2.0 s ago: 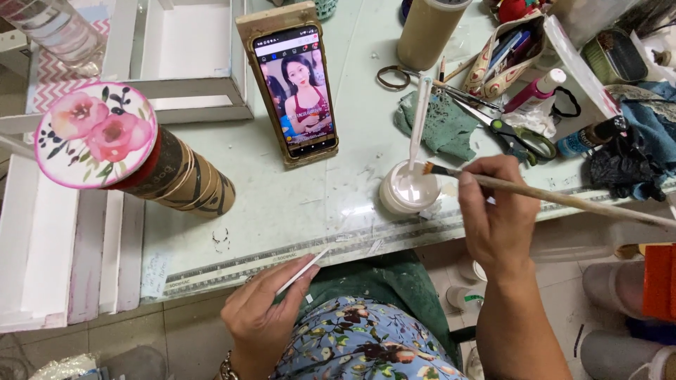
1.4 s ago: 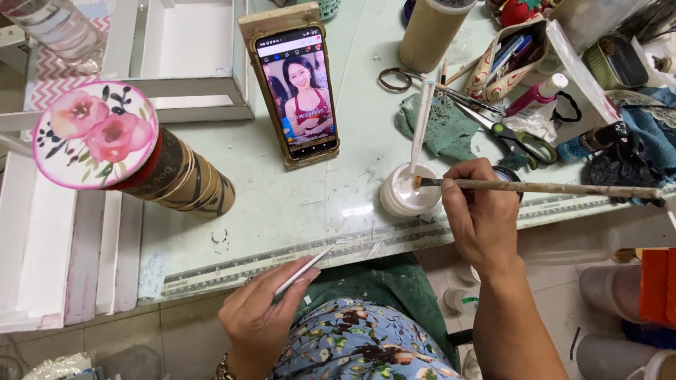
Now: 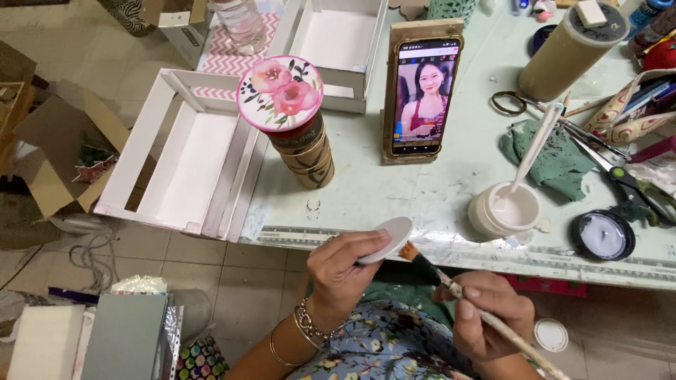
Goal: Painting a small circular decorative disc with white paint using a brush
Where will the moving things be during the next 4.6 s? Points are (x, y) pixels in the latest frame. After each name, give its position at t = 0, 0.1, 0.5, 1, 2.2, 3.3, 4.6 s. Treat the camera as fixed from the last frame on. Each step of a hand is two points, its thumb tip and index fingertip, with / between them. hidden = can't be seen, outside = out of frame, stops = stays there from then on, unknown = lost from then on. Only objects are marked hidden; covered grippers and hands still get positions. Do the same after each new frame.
long wooden-handled paintbrush: (488, 317) (474, 323) (458, 332) (468, 326) (553, 294) (465, 346) (662, 246)
left hand: (391, 249)/(384, 239) (394, 253)/(389, 238) (403, 253)/(395, 235) (390, 250)/(398, 234) (378, 233)/(367, 217) (374, 223)/(375, 209) (328, 207)/(382, 200)
right hand: (457, 304)/(464, 296) (448, 307)/(454, 298) (443, 313)/(448, 305) (447, 305)/(451, 295) (502, 266)/(504, 271) (449, 332)/(453, 326) (604, 212)/(607, 218)

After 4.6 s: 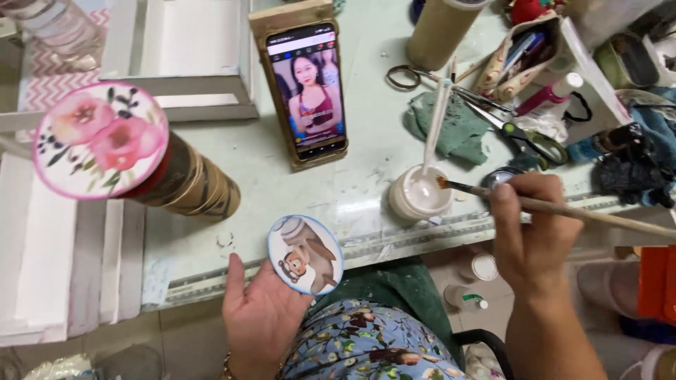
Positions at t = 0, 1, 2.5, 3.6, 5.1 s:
small blue-rimmed disc with bear picture: (305, 254) (304, 254) (316, 264) (327, 258) (337, 257)
long wooden-handled paintbrush: (558, 209) (512, 213) (425, 287) (573, 216) (593, 227)
left hand: (232, 254)/(295, 224) (223, 256)/(303, 222) (226, 264)/(309, 223) (238, 254)/(320, 220) (248, 252)/(333, 221)
right hand: (506, 187)/(509, 190) (511, 211)/(509, 204) (369, 268)/(365, 256) (511, 200)/(504, 197) (535, 203)/(527, 205)

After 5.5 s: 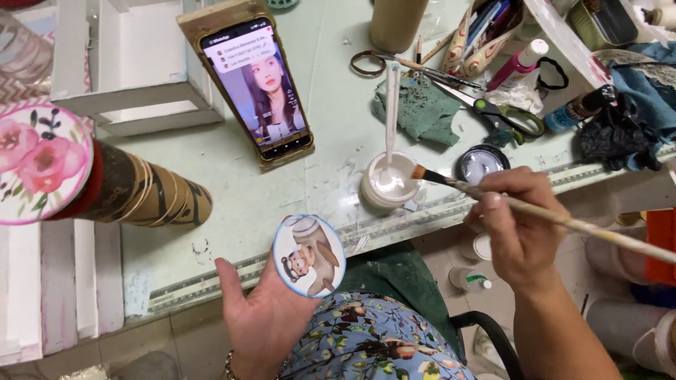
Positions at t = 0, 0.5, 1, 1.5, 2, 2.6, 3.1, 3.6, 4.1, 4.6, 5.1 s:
small blue-rimmed disc with bear picture: (309, 255) (302, 258) (302, 265) (300, 260) (300, 259) (302, 258) (298, 264) (299, 262) (294, 261) (302, 267) (294, 264)
long wooden-handled paintbrush: (544, 213) (494, 202) (411, 272) (429, 293) (515, 203) (500, 195) (435, 273) (413, 280) (410, 307) (405, 278) (425, 305)
left hand: (217, 258)/(302, 220) (214, 262)/(297, 224) (213, 268)/(296, 224) (214, 263)/(292, 221) (213, 258)/(294, 221) (216, 259)/(297, 222) (214, 266)/(295, 225) (216, 266)/(294, 225) (212, 262)/(292, 224) (219, 263)/(300, 228) (209, 265)/(288, 226)
right hand: (494, 193)/(490, 187) (492, 200)/(486, 196) (357, 258)/(353, 246) (384, 287)/(382, 286) (485, 190)/(481, 185) (481, 186)/(480, 186) (401, 260)/(394, 249) (370, 277)/(366, 276) (361, 301)/(362, 299) (359, 269)/(354, 261) (370, 284)/(371, 281)

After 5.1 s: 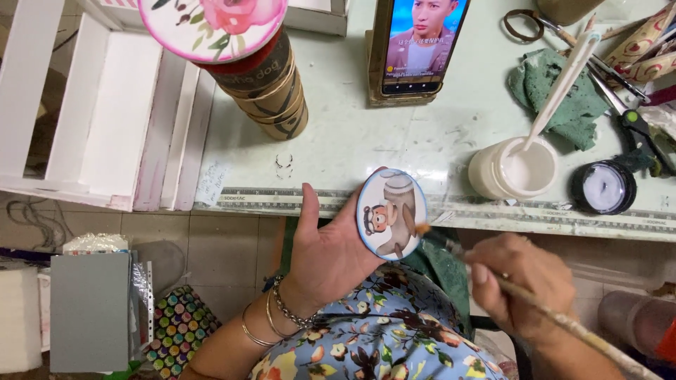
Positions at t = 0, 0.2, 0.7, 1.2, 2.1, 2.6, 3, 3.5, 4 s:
long wooden-handled paintbrush: (539, 306) (547, 290) (538, 299) (522, 279) (502, 301) (509, 303) (499, 298) (493, 305) (498, 326)
right hand: (477, 263)/(471, 260) (491, 264)/(484, 262) (477, 265)/(469, 265) (472, 253)/(464, 255) (426, 270)/(419, 270) (438, 275)/(429, 275) (434, 264)/(423, 257) (432, 274)/(422, 265) (457, 310)/(449, 298)

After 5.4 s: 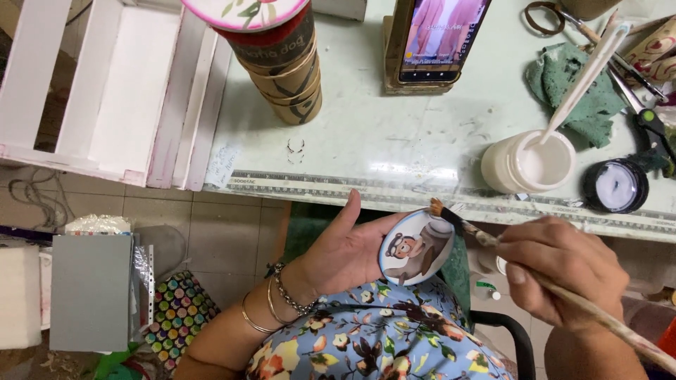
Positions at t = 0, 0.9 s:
long wooden-handled paintbrush: (551, 286) (530, 295)
right hand: (516, 263)/(507, 248) (489, 266)/(483, 255)

